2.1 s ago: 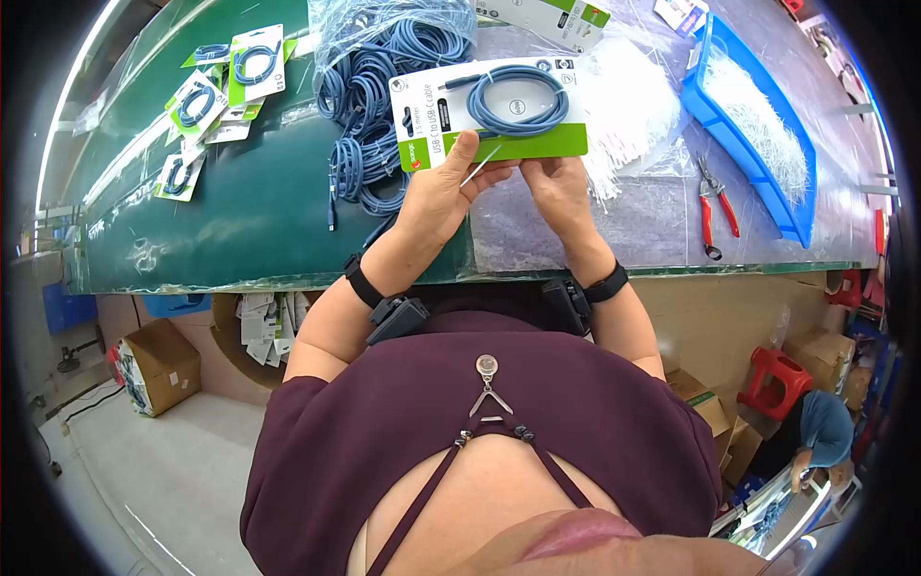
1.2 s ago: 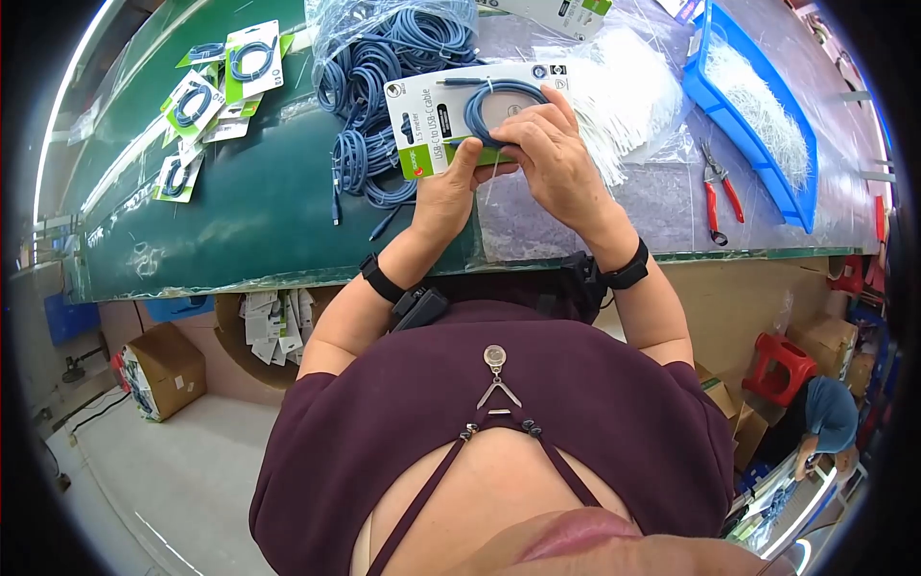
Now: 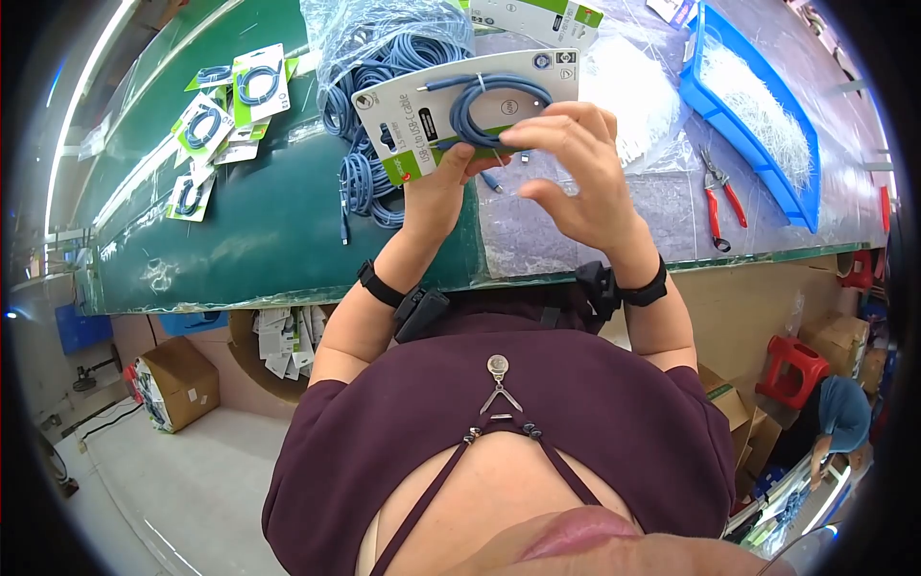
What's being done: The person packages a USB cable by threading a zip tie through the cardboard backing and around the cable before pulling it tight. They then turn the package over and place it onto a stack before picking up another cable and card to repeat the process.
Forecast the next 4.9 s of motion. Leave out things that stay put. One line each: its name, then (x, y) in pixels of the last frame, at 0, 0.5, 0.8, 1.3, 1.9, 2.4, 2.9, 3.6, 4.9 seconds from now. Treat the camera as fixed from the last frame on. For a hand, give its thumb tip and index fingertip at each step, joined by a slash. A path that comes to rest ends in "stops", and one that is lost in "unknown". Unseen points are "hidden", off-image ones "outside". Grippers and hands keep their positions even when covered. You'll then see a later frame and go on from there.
white and green packaging card: (468, 111) (465, 132) (470, 118) (482, 105) (537, 180) (572, 224) (577, 237) (556, 198) (477, 109)
coiled blue USB cable: (497, 111) (494, 127) (484, 115) (504, 111) hidden hidden hidden hidden (519, 108)
white zip tie: hidden hidden (492, 180) (499, 156) (511, 117) hidden hidden hidden (531, 151)
left hand: (470, 143)/(473, 117) (474, 159)/(473, 133) (449, 141)/(461, 119) (461, 142)/(465, 115) (513, 186)/(526, 143) (532, 205)/(558, 187) (539, 218)/(572, 208) (535, 193)/(551, 156) (485, 148)/(472, 129)
right hand: (524, 174)/(519, 142) (496, 162)/(485, 132) (561, 157)/(561, 129) (516, 181)/(502, 173) (521, 184)/(515, 174) (525, 201)/(526, 183) (527, 220)/(531, 194) (542, 236)/(552, 208) (555, 167)/(551, 152)

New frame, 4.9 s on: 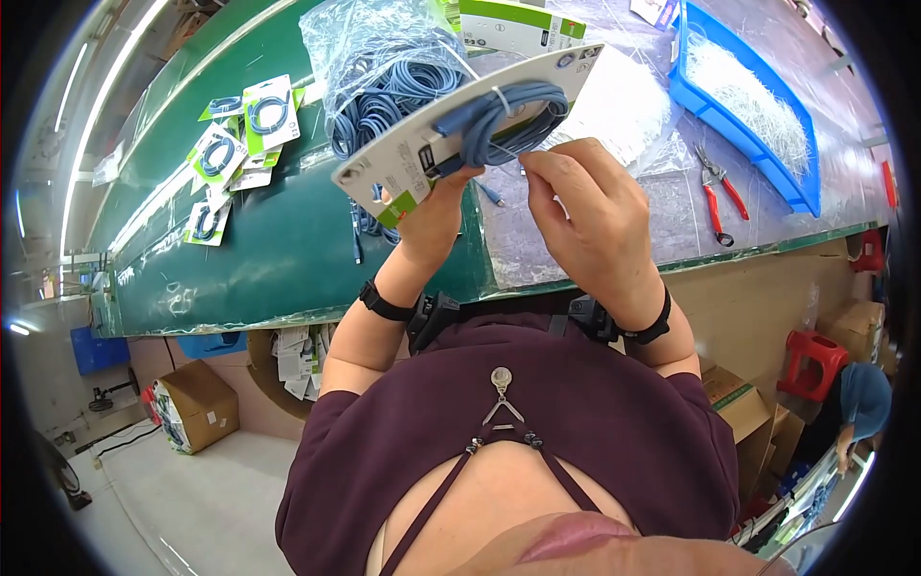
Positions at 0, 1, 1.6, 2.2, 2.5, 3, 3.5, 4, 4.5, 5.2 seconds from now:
white and green packaging card: (468, 127) (454, 139) (450, 144) (458, 152) (477, 146) (486, 158) (471, 140) (467, 151) (472, 162) (489, 184)
coiled blue USB cable: (507, 122) (485, 136) (486, 141) (491, 143) (495, 151) (504, 161) (495, 139) (496, 155) (489, 163) (512, 189)
white zip tie: (515, 160) (490, 169) (486, 172) (486, 187) (487, 193) (500, 192) (491, 172) hidden hidden hidden
left hand: (478, 162)/(465, 145) (455, 162)/(441, 133) (460, 172)/(443, 141) (472, 182)/(457, 160) (443, 177)/(455, 147) (454, 186)/(469, 156) (506, 180)/(492, 148) (492, 176)/(481, 150) (479, 181)/(478, 162) (495, 189)/(483, 163)
right hand: (540, 173)/(532, 158) (524, 183)/(520, 177) (517, 185)/(514, 181) (508, 173)/(506, 170) (535, 158)/(535, 132) (507, 172)/(517, 132) (513, 153)/(534, 122) (520, 163)/(530, 127) (510, 201)/(503, 174) (531, 233)/(514, 214)

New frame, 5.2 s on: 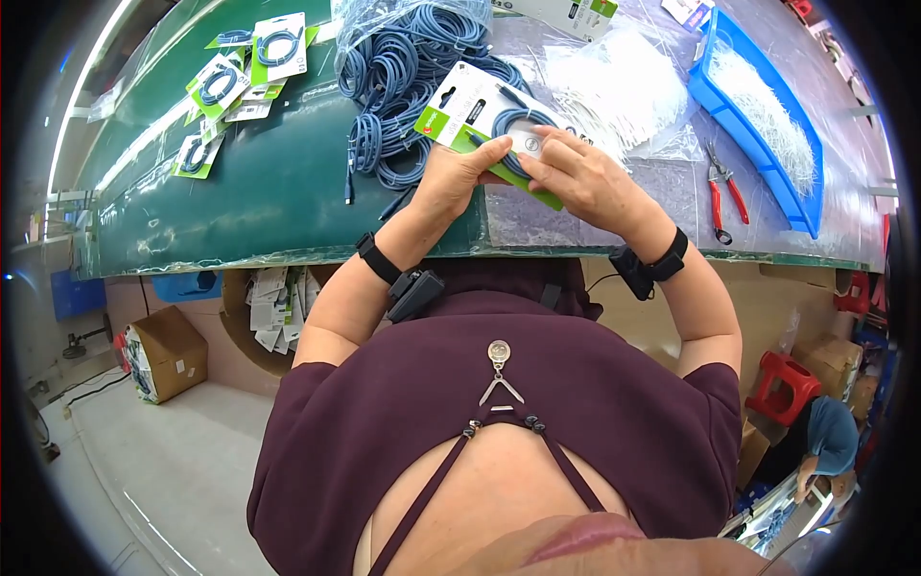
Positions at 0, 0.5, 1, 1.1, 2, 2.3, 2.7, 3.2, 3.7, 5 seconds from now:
white and green packaging card: (501, 132) (522, 152) (488, 125) (487, 120) (501, 95) (511, 107) (509, 114) (500, 103) (487, 80) (511, 60)
coiled blue USB cable: (524, 141) (550, 181) (518, 144) (515, 146) (516, 114) (522, 131) (517, 135) (512, 124) (494, 94) (500, 53)
white zip tie: hidden hidden hidden hidden (484, 110) (492, 125) (486, 125) (480, 121) (460, 100) hidden
white zip tie: hidden hidden hidden hidden hidden hidden hidden hidden (592, 144) (551, 97)
left hand: (506, 138)/(496, 113) (528, 171)/(520, 139) (503, 146)/(495, 117) (497, 139)/(491, 113) (513, 146)/(519, 137) (517, 159)/(522, 148) (512, 157)/(518, 148) (500, 145)/(498, 127) (486, 120)/(486, 99) (460, 73)/(511, 82)
right hand: (537, 188)/(523, 164) (544, 163)/(532, 145) (550, 129)/(556, 94) (542, 142)/(550, 109) (539, 137)/(562, 87) (530, 176)/(518, 99) (522, 178)/(516, 110) (558, 147)/(561, 122) (597, 145)/(599, 136) (584, 122)/(581, 112)

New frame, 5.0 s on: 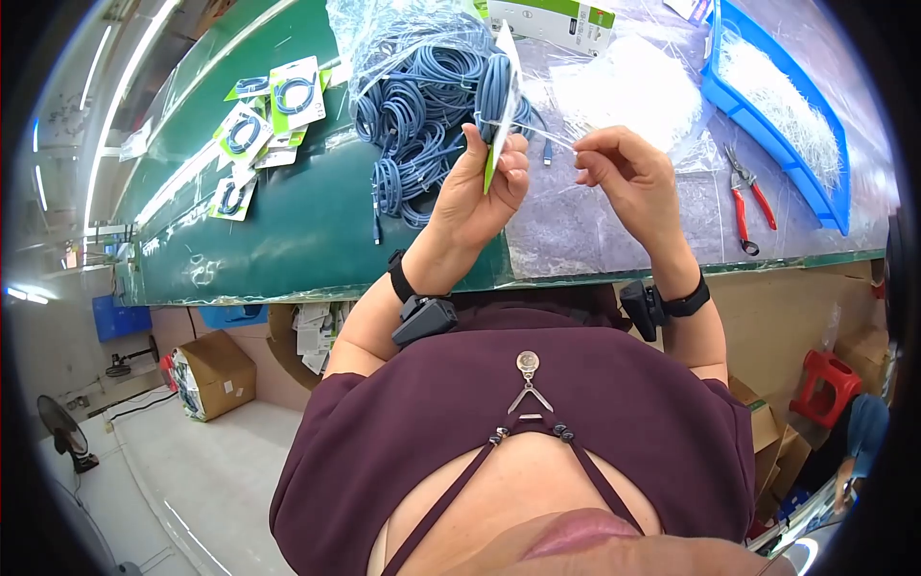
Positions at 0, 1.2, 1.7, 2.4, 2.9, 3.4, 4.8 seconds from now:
white and green packaging card: (502, 104) (482, 100) (511, 94) (505, 98) (494, 100) (591, 225) (583, 264)
coiled blue USB cable: (491, 98) hidden (506, 96) (526, 111) (519, 119) hidden hidden
white zip tie: hidden hidden hidden (489, 123) (487, 135) (510, 171) (502, 202)
white zip tie: (547, 135) (526, 128) (536, 136) (548, 146) (535, 150) hidden hidden
left hand: (456, 124)/(506, 126) (453, 129)/(481, 127) (495, 123)/(526, 114) (523, 142)/(520, 121) (516, 151)/(511, 127) (528, 191)/(540, 165) (522, 220)/(525, 193)
right hand: (583, 157)/(578, 147) (563, 139)/(566, 135) (560, 137)/(555, 120) (576, 169)/(563, 163) (564, 166)/(548, 163) (624, 180)/(575, 150) (587, 182)/(559, 158)

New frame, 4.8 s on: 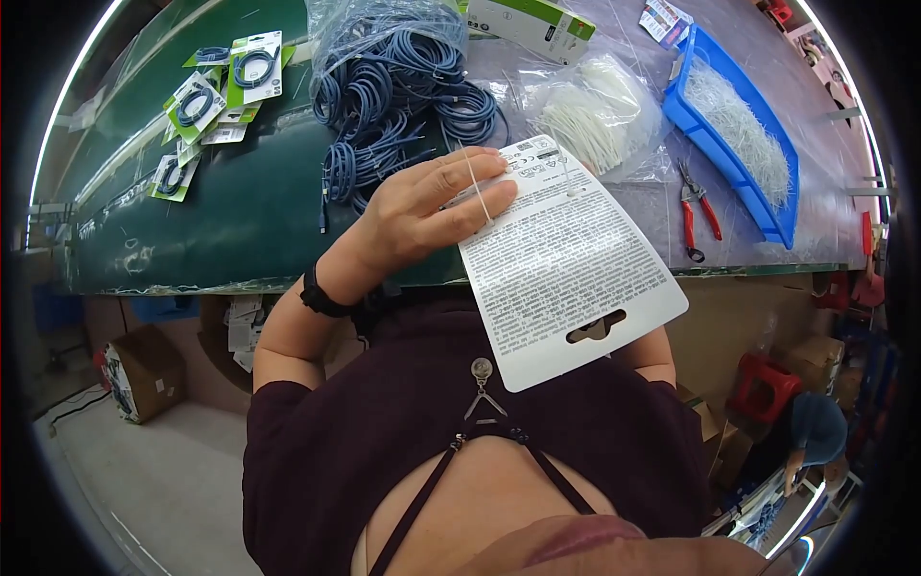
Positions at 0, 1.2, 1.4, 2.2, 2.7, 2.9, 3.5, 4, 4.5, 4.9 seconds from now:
white and green packaging card: (558, 259) (445, 88) (448, 84) (448, 78) (460, 81) (461, 79) (463, 82) (451, 80) (451, 84) (496, 130)
white zip tie: (479, 192) (430, 122) (432, 123) (434, 127) (441, 137) (442, 138) (441, 142) (436, 142) (435, 145) (420, 126)
white zip tie: hidden (496, 127) (496, 126) (485, 135) (483, 138) (481, 138) (473, 139) (477, 135) (474, 143) hidden
left hand: (495, 212)/(508, 184) (469, 141)/(455, 108) (466, 139)/(454, 105) (463, 141)/(448, 108) (467, 146)/(451, 119) (469, 149)/(450, 119) (464, 152)/(443, 119) (463, 152)/(446, 129) (462, 155)/(444, 134) (465, 162)/(454, 132)
right hand: (554, 182)/(525, 156) (518, 134)/(511, 117) (515, 133)/(508, 115) (518, 159)/(508, 145) (513, 161)/(503, 148) (508, 161)/(498, 148) (500, 159)/(490, 152) (506, 155)/(498, 146) (501, 153)/(496, 144) (498, 162)/(501, 152)

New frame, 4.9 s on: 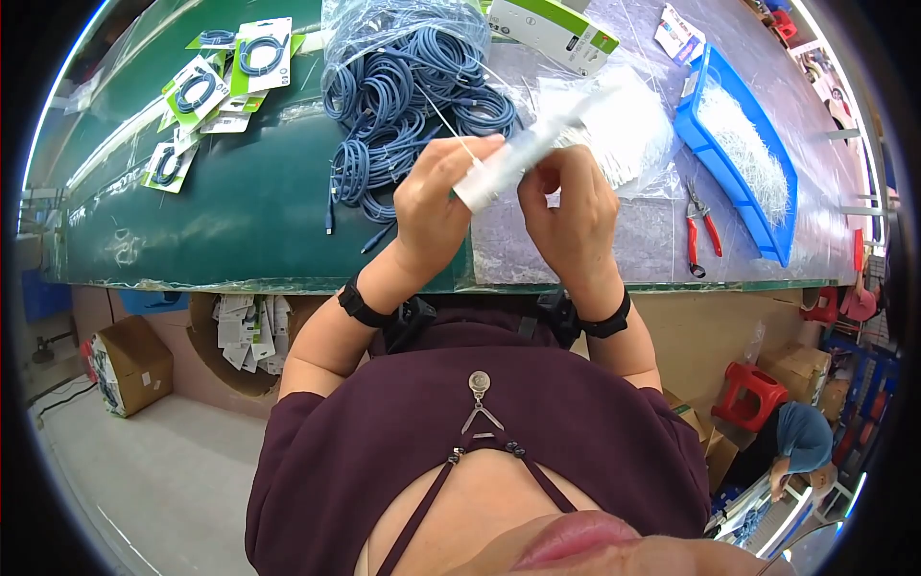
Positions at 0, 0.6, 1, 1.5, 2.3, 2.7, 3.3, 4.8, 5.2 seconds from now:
white and green packaging card: (532, 144) (589, 254) (581, 254) (587, 245) (564, 250) (506, 192) (434, 98) hidden (437, 81)
white zip tie: (453, 132) (486, 209) (484, 206) (493, 211) (476, 219) (421, 150) (415, 132) hidden (421, 124)
white zip tie: hidden hidden hidden hidden hidden hidden (493, 162) (492, 156) (494, 142)
left hand: (496, 173)/(491, 143) (517, 218)/(524, 195) (513, 215)/(519, 191) (510, 214)/(518, 193) (505, 214)/(512, 192) (482, 195)/(478, 157) (453, 153)/(451, 120) unknown
right hand: (529, 176)/(536, 167) (523, 190)/(530, 181) (521, 193)/(529, 181) (516, 200)/(523, 187) (519, 209)/(528, 191) (513, 208)/(524, 187) (516, 177)/(510, 157) (513, 168)/(507, 150) (516, 165)/(512, 145)

